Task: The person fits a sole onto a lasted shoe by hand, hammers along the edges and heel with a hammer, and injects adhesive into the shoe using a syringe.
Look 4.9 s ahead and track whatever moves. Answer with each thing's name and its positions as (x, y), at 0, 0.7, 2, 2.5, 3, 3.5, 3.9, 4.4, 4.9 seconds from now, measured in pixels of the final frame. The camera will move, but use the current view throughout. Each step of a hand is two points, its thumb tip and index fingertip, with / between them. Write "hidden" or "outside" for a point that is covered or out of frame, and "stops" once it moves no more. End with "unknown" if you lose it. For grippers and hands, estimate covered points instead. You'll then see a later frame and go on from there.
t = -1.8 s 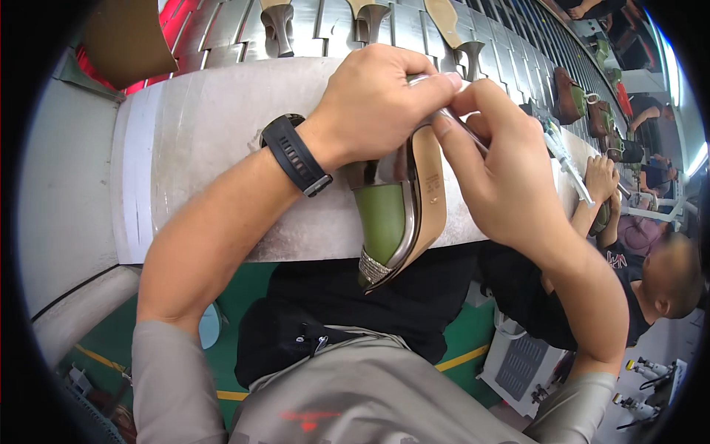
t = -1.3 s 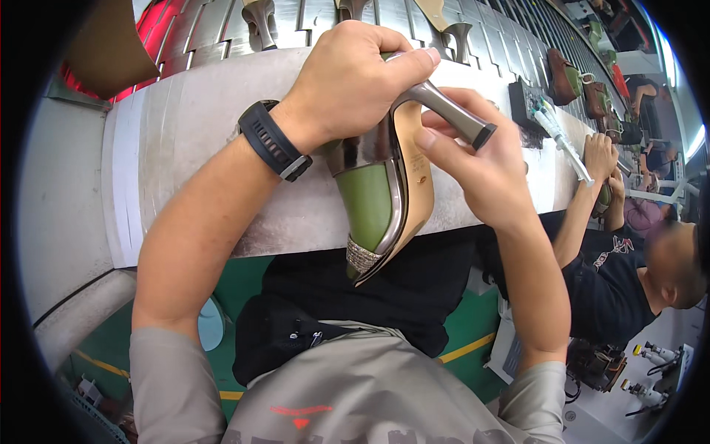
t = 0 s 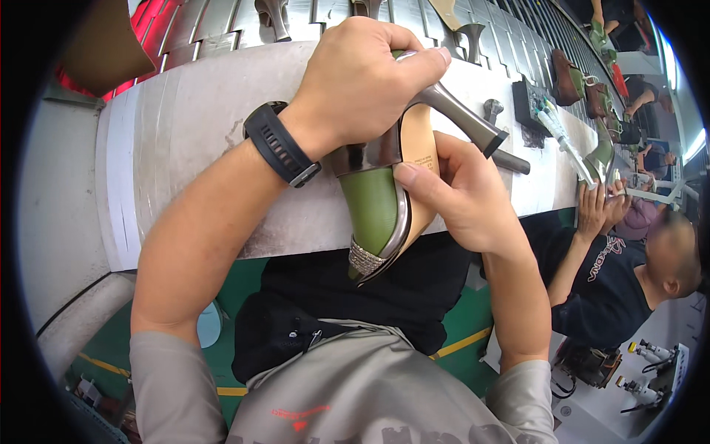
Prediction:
green high-heeled shoe on last with attached sole: (388, 183) (377, 152) (372, 177) (372, 174) (385, 173) (394, 177) (393, 182) (413, 172) (410, 172)
black cobbler's hammer: (496, 147) (496, 147) (496, 147) (496, 147) (496, 147) (496, 147) (496, 147) (479, 165) (536, 150)
left hand: (446, 65)/(418, 70) (345, 67)/(329, 57) (333, 212)/(344, 194) (337, 212)/(343, 198) (348, 210)/(348, 189) (387, 211)/(402, 136) (392, 209)/(401, 139) (426, 175)/(433, 115) (419, 193)/(425, 123)
right hand: (395, 167)/(388, 151) (389, 159)/(412, 119) (371, 214)/(395, 148) (380, 211)/(390, 151) (398, 200)/(417, 153) (419, 207)/(435, 201) (488, 169)/(500, 138) (487, 162)/(488, 126) (509, 152)/(493, 124)

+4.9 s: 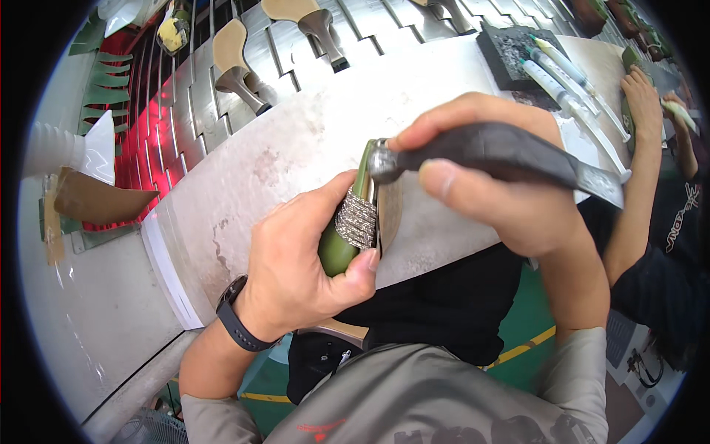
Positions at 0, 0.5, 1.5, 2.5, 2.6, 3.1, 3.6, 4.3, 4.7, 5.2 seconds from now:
green high-heeled shoe on last with attached sole: (344, 235) (347, 229) (349, 236) (338, 251) (334, 250) (338, 245) (327, 251) (352, 240) (340, 227) (261, 359)
black cobbler's hammer: (494, 153) (465, 258) (366, 371) (349, 374) (353, 371) (355, 357) (369, 357) (428, 236) (436, 118) outside
left hand: (365, 252)/(351, 171) (362, 246)/(350, 174) (348, 217)/(353, 170) (322, 245)/(323, 205) (319, 242)/(321, 206) (321, 249)/(322, 209) (319, 248)/(314, 203) (373, 266)/(349, 167) (357, 262)/(326, 153) (331, 368)/(233, 342)
right hand: (436, 181)/(411, 143) (415, 274)/(401, 226) (349, 325)/(351, 308) (342, 348)/(330, 323) (344, 350)/(333, 325) (353, 345)/(348, 316) (378, 343)/(382, 315) (436, 240)/(429, 219) (408, 82)/(400, 89) (464, 438)/(478, 379)

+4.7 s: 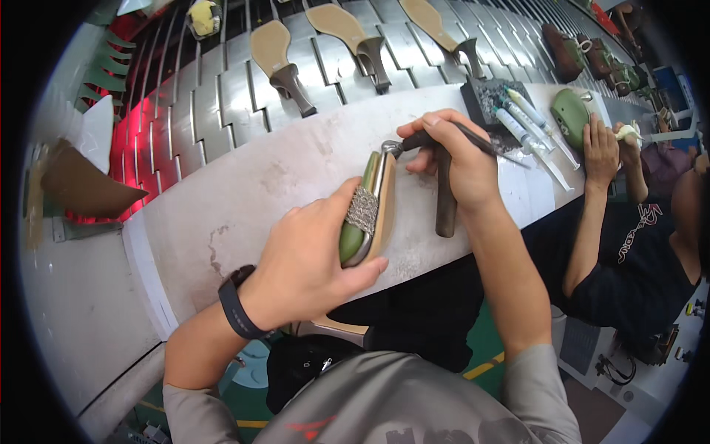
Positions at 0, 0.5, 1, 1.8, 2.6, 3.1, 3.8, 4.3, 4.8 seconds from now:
green high-heeled shoe on last with attached sole: (357, 231) (342, 329) (319, 339) (283, 268) (277, 268) (283, 269) (285, 268) (293, 263) (300, 266)
black cobbler's hammer: (446, 150) (537, 328) (555, 407) (421, 322) (420, 368) (404, 406) (437, 328) (408, 254) (338, 216)
left hand: (368, 263)/(352, 167) (392, 327)/(403, 258) (430, 340)/(468, 322) (351, 312)/(315, 312) (337, 317)/(329, 314) (354, 311)/(322, 307) (340, 310)/(328, 307) (350, 333)/(345, 330) (362, 342)/(357, 334)
right hand: (423, 120)/(412, 124) (516, 337)/(519, 279) outside/(549, 366) (405, 335)/(398, 307) (373, 366)/(360, 346) (371, 403)/(365, 388) (393, 336)/(391, 302) (362, 282)/(351, 258) (295, 239)/(297, 211)

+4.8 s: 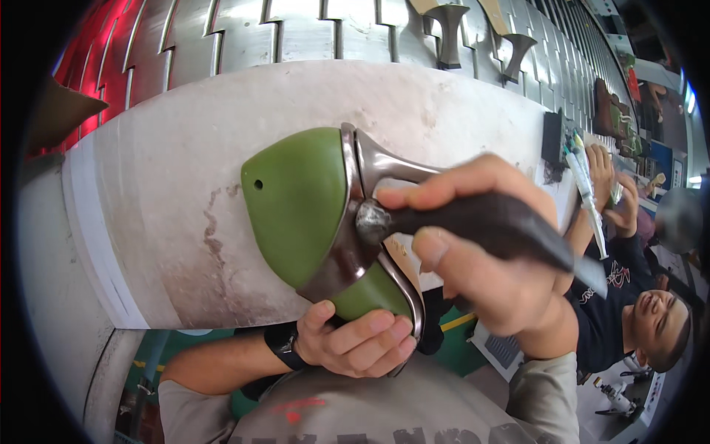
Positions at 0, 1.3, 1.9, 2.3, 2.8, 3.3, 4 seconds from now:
green high-heeled shoe on last with attached sole: (338, 239) (366, 343) (356, 369) (334, 358) outside stops
tan sole with metallic high heel: (508, 39) (508, 39) (508, 39) (508, 39) (508, 39) outside outside
left hand: (398, 335)/(409, 332) (174, 338)/(274, 273) (358, 403)/(389, 358) (294, 352)/(280, 249) (242, 263)/(259, 246) (245, 295)/(234, 272) (231, 298)/(221, 289)
right hand: (429, 237)/(422, 193) (478, 288)/(409, 263) (366, 348)/(380, 323) (373, 373)/(405, 312) outside (509, 19)/(512, 18) outside

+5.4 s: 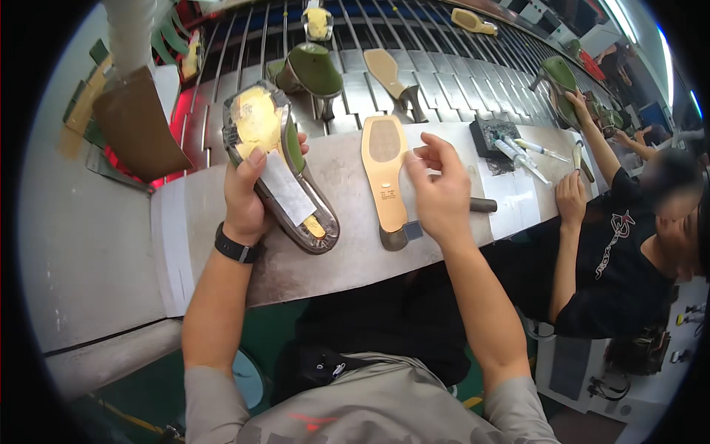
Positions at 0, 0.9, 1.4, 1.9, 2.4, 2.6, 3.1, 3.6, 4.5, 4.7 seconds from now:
tan sole with metallic high heel: (385, 178) (411, 242) (429, 282) (363, 322) (353, 334) (351, 339) (365, 357) (369, 364) (431, 301) (432, 299)
green lasted shoe with yellow glued underside: (277, 166) (282, 181) (269, 236) (233, 310) (284, 299) (283, 305) (303, 312) (312, 323) (353, 314) (355, 304)
left hand: (253, 143)/(289, 122) (262, 144)/(304, 128) (245, 218)/(287, 116) (272, 307)/(346, 193) (356, 400)/(360, 229) (355, 401)/(362, 238) (336, 329)/(372, 265) (336, 337)/(379, 280) (432, 329)/(410, 169) (438, 319)/(411, 176)
right hand: (411, 150)/(417, 141) (465, 294)/(441, 284) (409, 312)/(389, 308) (350, 359)/(334, 359) (352, 366)/(338, 364) (348, 369)/(339, 370) (355, 376)/(348, 377) (360, 385)/(347, 375) (440, 327)/(391, 303) (434, 328)/(390, 298)

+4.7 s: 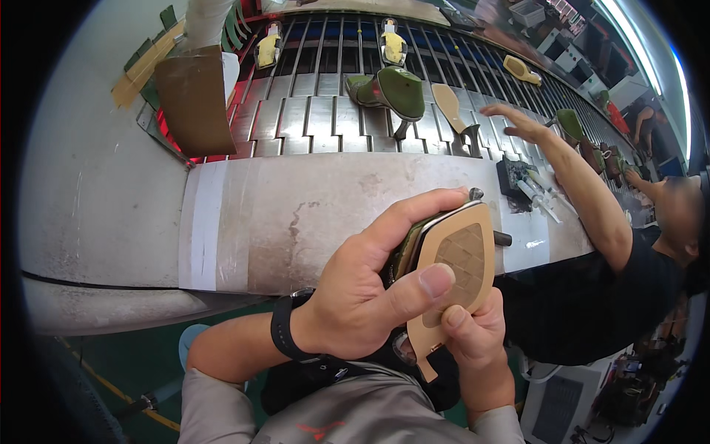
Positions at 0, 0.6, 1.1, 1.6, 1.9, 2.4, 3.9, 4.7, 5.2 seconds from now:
tan sole with metallic high heel: (449, 283) (454, 281) (455, 252) (426, 261) (337, 335) (277, 360) (337, 308) (361, 301) (357, 311)
green lasted shoe with yellow glued underside: (404, 261) (402, 277) (399, 258) (367, 273) (335, 274) (294, 297) (317, 229) (299, 232) (293, 234)
left hand: (456, 274)/(448, 192) (420, 178)/(456, 188) (435, 188)/(450, 152) (391, 209)/(413, 158) (270, 283)/(331, 224) (198, 317)/(289, 265) (342, 262)/(362, 211) (353, 277)/(341, 229) (349, 273)/(342, 230)
right hand: (447, 308)/(417, 282) (448, 298)/(420, 281) (470, 250)/(429, 250) (445, 267)/(401, 266) (353, 360)/(355, 358) (293, 381)/(315, 383) (349, 262)/(383, 249) (368, 245)/(381, 238) (370, 245)/(380, 245)

